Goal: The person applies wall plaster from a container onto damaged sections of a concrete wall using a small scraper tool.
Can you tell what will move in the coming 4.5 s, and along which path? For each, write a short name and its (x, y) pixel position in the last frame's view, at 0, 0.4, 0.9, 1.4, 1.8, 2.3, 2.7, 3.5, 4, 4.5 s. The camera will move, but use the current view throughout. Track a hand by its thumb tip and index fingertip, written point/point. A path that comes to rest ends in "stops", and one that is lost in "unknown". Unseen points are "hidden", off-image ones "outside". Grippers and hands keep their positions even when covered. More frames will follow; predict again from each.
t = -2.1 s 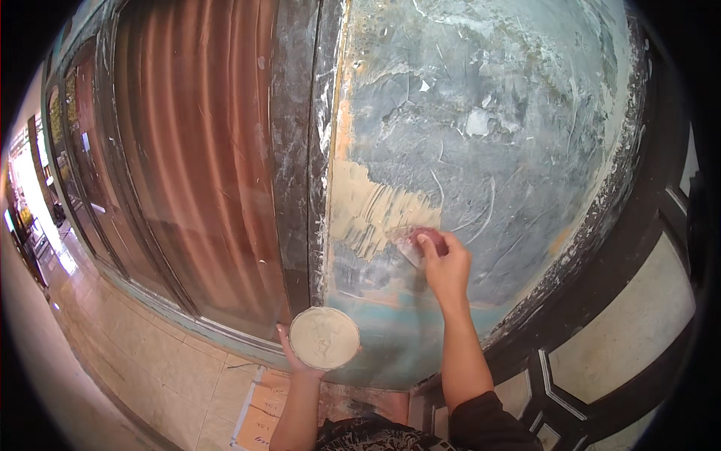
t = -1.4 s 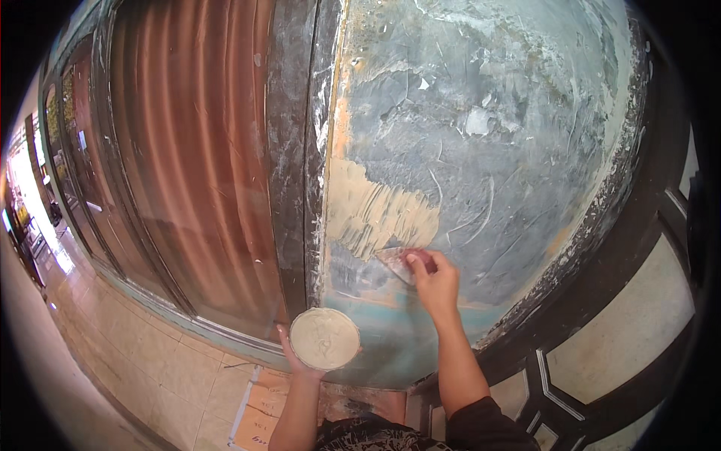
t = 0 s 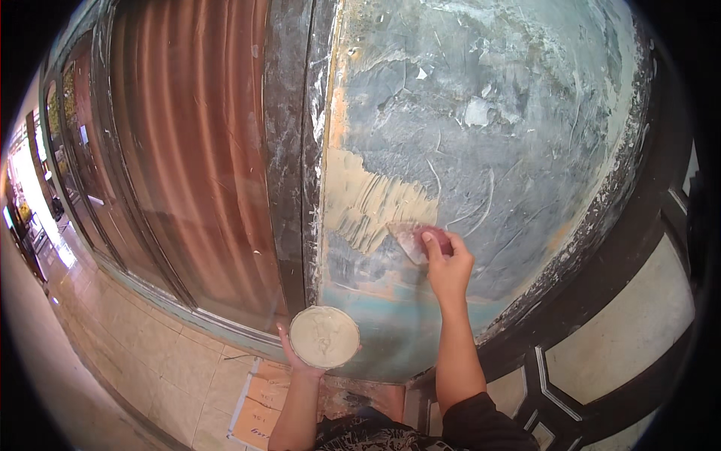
small red plastic scraper: (418, 241) (413, 236) (413, 241) (420, 241) (409, 253) (412, 250) (399, 256) (400, 246) (393, 254) (392, 252)
right hand: (421, 238)/(427, 237) (420, 231)/(425, 230) (417, 235)/(424, 234) (423, 238)/(429, 238) (418, 244)/(425, 244) (418, 242)/(425, 240) (407, 249)/(414, 245) (408, 237)/(415, 235) (401, 243)/(407, 240) (400, 242)/(405, 239)

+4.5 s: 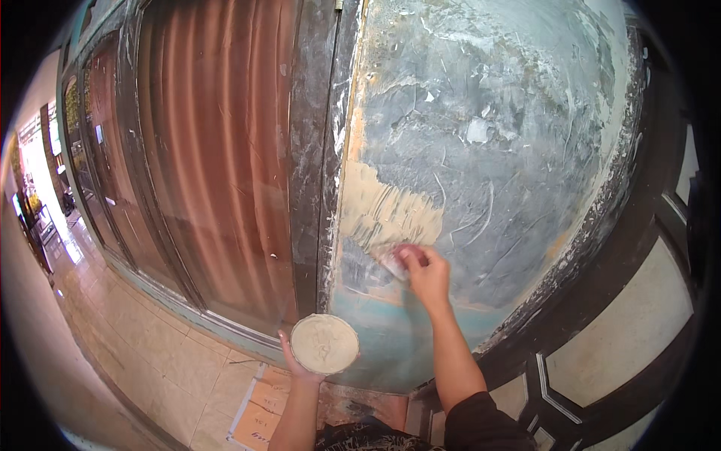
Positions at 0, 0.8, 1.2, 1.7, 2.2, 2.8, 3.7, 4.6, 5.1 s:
round tub of beige plaster: (324, 345) (322, 346) (328, 347) (329, 347) (342, 348) (345, 328) (350, 321) (359, 327) (333, 309)
small red plastic scraper: (399, 258) (414, 249) (405, 261) (392, 302) (396, 333) (401, 303) (404, 307) (423, 268) (424, 254)
left hand: (276, 333)/(313, 316) (275, 335)/(312, 319) (279, 334)/(317, 319) (282, 333)/(322, 318) (295, 329)/(336, 316) (291, 305)/(343, 294) (299, 292)/(349, 286) (306, 311)/(350, 296) (284, 288)/(329, 279)
right hand: (406, 249)/(412, 247) (419, 244)/(424, 244) (406, 255)/(414, 253) (398, 286)/(401, 289) (389, 319)/(403, 324) (415, 326)/(404, 314) (421, 334)/(405, 323) (429, 265)/(435, 264) (431, 249)/(439, 250)

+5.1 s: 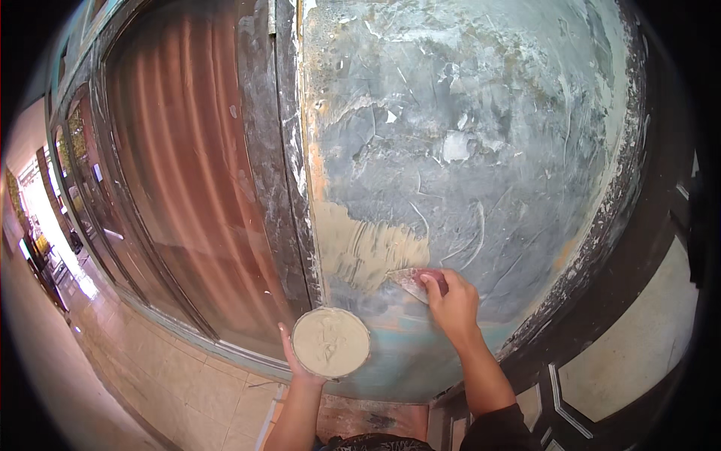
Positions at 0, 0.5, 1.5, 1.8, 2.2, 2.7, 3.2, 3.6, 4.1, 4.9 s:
round tub of beige plaster: (330, 343) (338, 344) (346, 357) (345, 356) (353, 347) (363, 346) (372, 352) (378, 357) (362, 361) (347, 360)
small red plastic scraper: (417, 282) (413, 288) (422, 278) (424, 269) (412, 309) (427, 322) (430, 324) (433, 321) (425, 298) (419, 288)
left hand: (279, 326)/(324, 312) (288, 324)/(335, 312) (294, 345)/(332, 329) (293, 344)/(332, 327) (296, 333)/(340, 315) (297, 329)/(353, 308) (306, 333)/(361, 314) (311, 337)/(366, 319) (301, 347)/(348, 327) (288, 348)/(331, 328)
right hand: (424, 276)/(433, 275) (423, 282)/(430, 279) (425, 270)/(434, 271) (428, 264)/(438, 263) (430, 320)/(425, 313) (442, 341)/(435, 336) (444, 342)/(439, 336) (444, 336)/(443, 329) (432, 297)/(442, 293) (424, 282)/(432, 280)

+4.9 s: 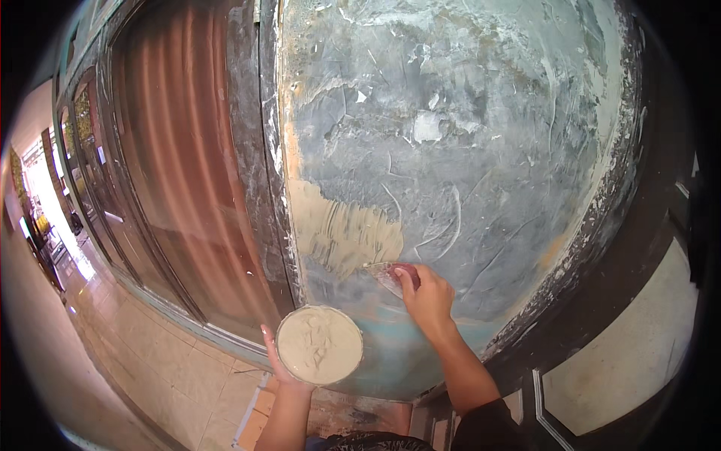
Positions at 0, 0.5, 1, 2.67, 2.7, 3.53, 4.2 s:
small red plastic scraper: (394, 276) (395, 272) (403, 272) (413, 259) (412, 259) (391, 280) (439, 232)
right hand: (399, 270)/(409, 270) (400, 266)/(410, 266) (406, 265)/(416, 265) (412, 256)/(419, 256) (415, 255)/(423, 255) (401, 268)/(408, 268) (450, 224)/(456, 226)

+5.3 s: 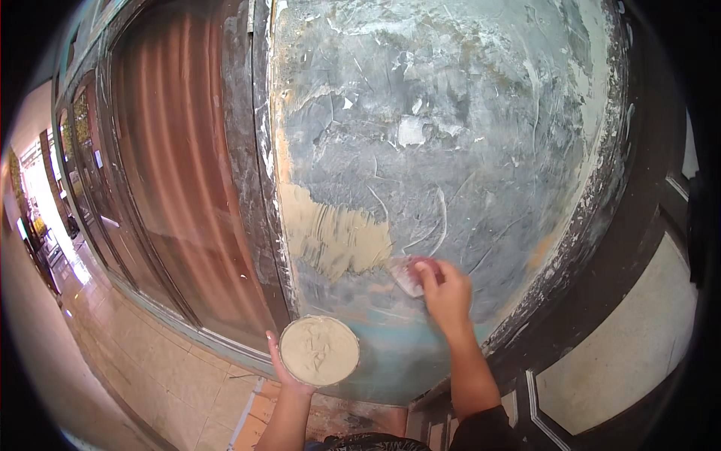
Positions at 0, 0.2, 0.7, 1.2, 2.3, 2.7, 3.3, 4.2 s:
round tub of beige plaster: (319, 351) (319, 351) (317, 350) (327, 347) (346, 352) stops
small red plastic scraper: (413, 274) (398, 276) (402, 279) (412, 285) (400, 330) (402, 335) (393, 335) (406, 311)
left hand: (264, 334)/(304, 319) (264, 334)/(306, 318) (263, 333)/(305, 318) (273, 328)/(323, 315) (281, 329)/(339, 313) (279, 327)/(337, 313) (281, 328)/(334, 314) (279, 332)/(340, 316)
right hand: (419, 264)/(427, 265) (404, 269)/(414, 268) (410, 269)/(419, 269) (426, 283)/(430, 274) (420, 350)/(411, 344) (418, 356)/(412, 351) (408, 357)/(400, 348) (416, 332)/(417, 319)

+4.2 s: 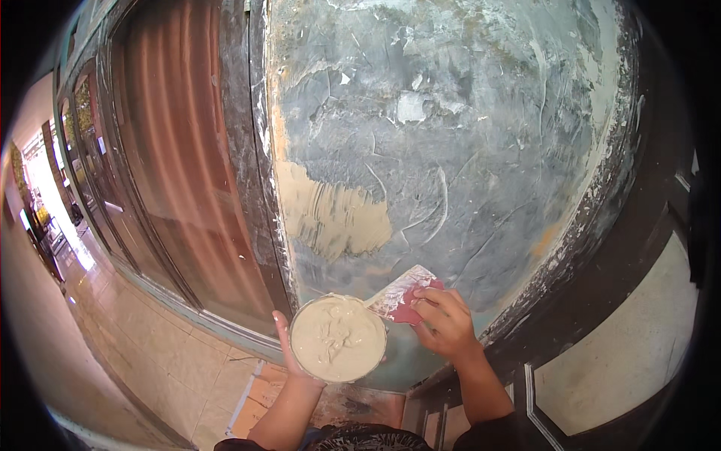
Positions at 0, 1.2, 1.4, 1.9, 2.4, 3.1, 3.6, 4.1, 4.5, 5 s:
round tub of beige plaster: (338, 338) (277, 325) (276, 324) (273, 324) (273, 325) (269, 323) (275, 319) (284, 321) stops
small red plastic scraper: (403, 295) (360, 272) (365, 276) (361, 275) (369, 270) (357, 268) (324, 306) (326, 314) (334, 312) (355, 299)
left hand: (274, 313)/(336, 299) (220, 308)/(272, 289) (221, 307)/(273, 288) (221, 306)/(273, 289) (219, 307)/(270, 289) (218, 304)/(267, 289) (222, 294)/(271, 284) (233, 294)/(283, 285) stops
right hand: (412, 318)/(413, 304) (366, 268)/(377, 270) (368, 270)/(378, 271) (366, 269)/(377, 271) (370, 265)/(382, 267) (374, 269)/(381, 266) (343, 328)/(328, 317) (343, 340)/(327, 327) (349, 334)/(339, 323) (362, 320)/(358, 306)

